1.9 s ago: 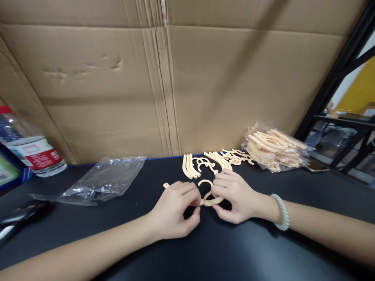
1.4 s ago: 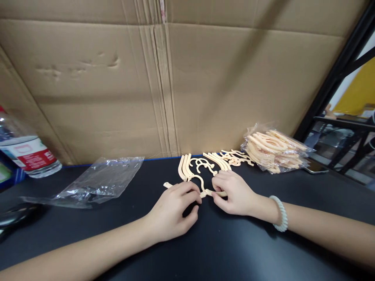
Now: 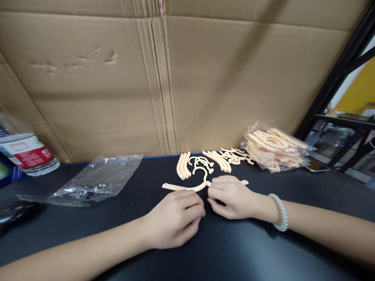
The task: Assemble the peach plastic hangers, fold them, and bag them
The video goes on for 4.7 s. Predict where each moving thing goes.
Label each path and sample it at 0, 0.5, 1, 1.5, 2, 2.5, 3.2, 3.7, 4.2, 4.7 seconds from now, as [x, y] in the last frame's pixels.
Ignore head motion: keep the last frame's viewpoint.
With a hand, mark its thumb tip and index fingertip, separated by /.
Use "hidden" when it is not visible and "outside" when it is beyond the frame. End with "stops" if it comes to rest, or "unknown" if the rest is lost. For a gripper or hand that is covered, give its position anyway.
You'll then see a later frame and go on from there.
peach plastic hanger arm: [179, 167] [179, 167] [179, 167] [178, 164] [177, 165] [172, 165] [164, 159] [182, 176] [187, 182] [188, 183]
peach plastic hanger hook: [207, 165] [207, 165] [207, 165] [207, 165] [207, 165] [208, 164] [216, 166] [218, 175] [218, 164] [215, 163]
left hand: [199, 214]/[204, 222] [198, 215]/[205, 221] [171, 167]/[173, 164] [178, 169]/[182, 170] [178, 169]/[181, 171] [177, 170]/[178, 166] [168, 160]/[169, 153] [188, 179]/[181, 180] [192, 184]/[187, 186] [193, 187]/[189, 188]
right hand: [210, 198]/[217, 204] [212, 191]/[215, 197] [216, 176]/[211, 172] [214, 176]/[206, 174] [215, 176]/[207, 175] [217, 175]/[206, 169] [221, 166]/[217, 165] [209, 183]/[210, 184] [210, 178]/[211, 181] [207, 180]/[212, 183]

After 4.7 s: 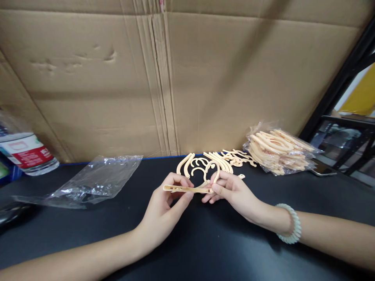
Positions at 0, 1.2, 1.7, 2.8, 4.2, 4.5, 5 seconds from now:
peach plastic hanger arm: [187, 190] [182, 185] [181, 183] [186, 191] [182, 193] stops
peach plastic hanger hook: [217, 166] [214, 168] [228, 173] [210, 174] [196, 185] stops
peach plastic hanger arm: [216, 158] [216, 158] [214, 159] [205, 163] [206, 171] [208, 172] [209, 176]
left hand: [193, 191]/[189, 192] [189, 181]/[183, 181] [189, 180]/[182, 180] [194, 183]/[187, 183] [188, 189]/[188, 194] stops
right hand: [208, 183]/[213, 187] [219, 161]/[212, 163] [224, 169]/[221, 173] [215, 175]/[210, 169] [208, 198]/[205, 193] stops

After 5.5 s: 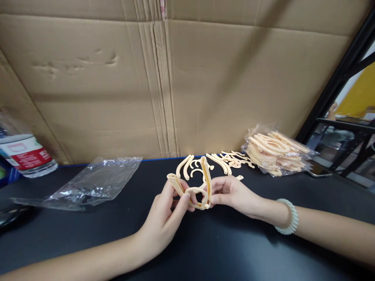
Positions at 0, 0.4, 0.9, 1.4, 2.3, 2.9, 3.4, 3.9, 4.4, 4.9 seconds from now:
peach plastic hanger arm: [183, 194] [182, 195] [178, 192] [178, 195] [180, 184] [177, 187] [168, 184] [176, 210] [173, 215] [182, 208]
peach plastic hanger hook: [196, 189] [196, 188] [195, 185] [196, 185] [193, 184] [194, 187] [200, 177] [188, 195] [190, 198] [209, 180]
peach plastic hanger arm: [208, 180] [209, 186] [207, 184] [205, 185] [218, 179] [216, 186] [214, 190] [209, 193] [219, 202] [232, 202]
left hand: [189, 193]/[191, 197] [188, 192]/[190, 193] [184, 189]/[186, 190] [186, 185]/[186, 187] [201, 200]/[192, 195] [200, 203]/[190, 199] [188, 184]/[177, 180] [176, 183]/[175, 174] [192, 214]/[195, 213] [191, 209]/[197, 213]
right hand: [206, 203]/[205, 198] [206, 210]/[205, 202] [204, 208]/[203, 201] [201, 215]/[202, 205] [204, 200]/[202, 192] [201, 210]/[200, 202] [214, 181]/[216, 180] [216, 201]/[209, 201] [210, 211]/[208, 214] [217, 206]/[217, 205]

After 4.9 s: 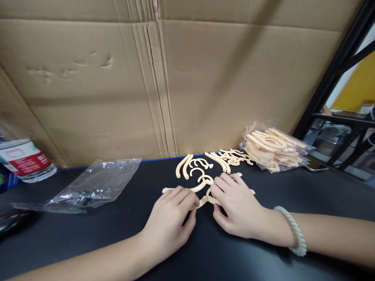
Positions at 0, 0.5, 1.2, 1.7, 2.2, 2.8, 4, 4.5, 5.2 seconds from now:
peach plastic hanger arm: [183, 207] [185, 196] [187, 192] [186, 193] [185, 194] [186, 196] [187, 189] stops
peach plastic hanger hook: [208, 179] [210, 171] [207, 168] [205, 169] stops
peach plastic hanger arm: [231, 199] [228, 186] [226, 180] [226, 181] stops
peach plastic hanger arm: [179, 165] [179, 165] [179, 165] [179, 165] [179, 165] [179, 165] [178, 163] [173, 157] [161, 151]
peach plastic hanger hook: [204, 160] [204, 160] [204, 160] [204, 160] [204, 160] [204, 160] [208, 161] [210, 157] [222, 144]
left hand: [191, 207]/[197, 211] [190, 206]/[202, 196] [192, 207]/[201, 200] [193, 208]/[201, 200] [193, 209]/[200, 200] [191, 203]/[199, 198] [174, 172]/[175, 174] [171, 169]/[172, 163] [160, 168]/[156, 153]
right hand: [217, 204]/[217, 202] [217, 201]/[212, 202] [216, 202]/[212, 201] [215, 200]/[210, 194] [216, 201]/[210, 196] [213, 194]/[209, 189] [213, 177]/[209, 171] [215, 174]/[208, 165] [234, 147]/[228, 142]

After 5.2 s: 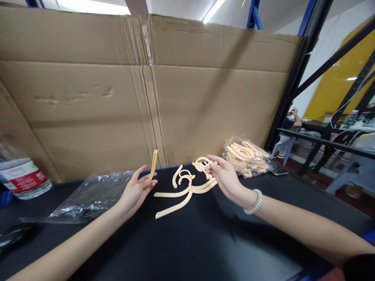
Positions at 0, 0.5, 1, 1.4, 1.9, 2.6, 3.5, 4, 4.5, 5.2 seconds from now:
peach plastic hanger arm: [154, 165] [149, 194] [165, 201] [164, 200] [164, 202] [162, 226] [168, 220] [169, 222] [169, 212] [163, 202]
peach plastic hanger hook: [201, 160] [197, 177] [187, 196] [192, 187] [200, 181] [193, 191] [192, 193] [191, 195] [191, 195] [176, 188]
left hand: [153, 181]/[150, 167] [169, 203]/[166, 202] [183, 207]/[181, 208] [179, 206]/[179, 209] [183, 210]/[181, 210] [187, 219]/[185, 221] [189, 224]/[186, 224] [190, 225]/[185, 224] [190, 221]/[183, 221] [184, 210]/[177, 212]
right hand: [210, 162]/[207, 157] [207, 181]/[207, 177] [197, 198]/[193, 193] [197, 196]/[196, 201] [198, 198]/[197, 198] [190, 213]/[192, 215] [189, 214]/[193, 216] [188, 217]/[193, 219] [187, 215]/[189, 218] [211, 175]/[204, 174]

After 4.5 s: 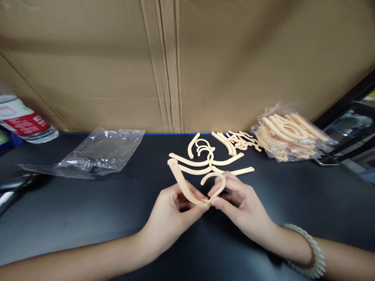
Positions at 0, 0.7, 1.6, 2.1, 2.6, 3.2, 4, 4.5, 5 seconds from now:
peach plastic hanger arm: [185, 188] [178, 176] [178, 177] [176, 180] [174, 188] [176, 189] [176, 181] [182, 187] [178, 196]
peach plastic hanger hook: [221, 178] [198, 165] [215, 165] [212, 169] [194, 186] [195, 191] [206, 181] [196, 171] [196, 170]
peach plastic hanger arm: [225, 142] [227, 142] [231, 133] [214, 156] [226, 165] [222, 175] [220, 168] [229, 185] [227, 188]
left hand: [211, 205]/[202, 201] [206, 192]/[196, 190] [206, 191]/[200, 191] [205, 194]/[205, 192] [208, 199]/[206, 198] [211, 204]/[208, 202] [210, 194]/[204, 192] [181, 174]/[163, 150] [195, 212]/[208, 205]
right hand: [209, 198]/[210, 200] [236, 150]/[226, 147] [245, 142]/[235, 139] [225, 173]/[222, 172] [215, 185]/[212, 181] [210, 197]/[208, 193] [207, 194]/[210, 191] [243, 157]/[245, 155] [220, 192]/[221, 194]

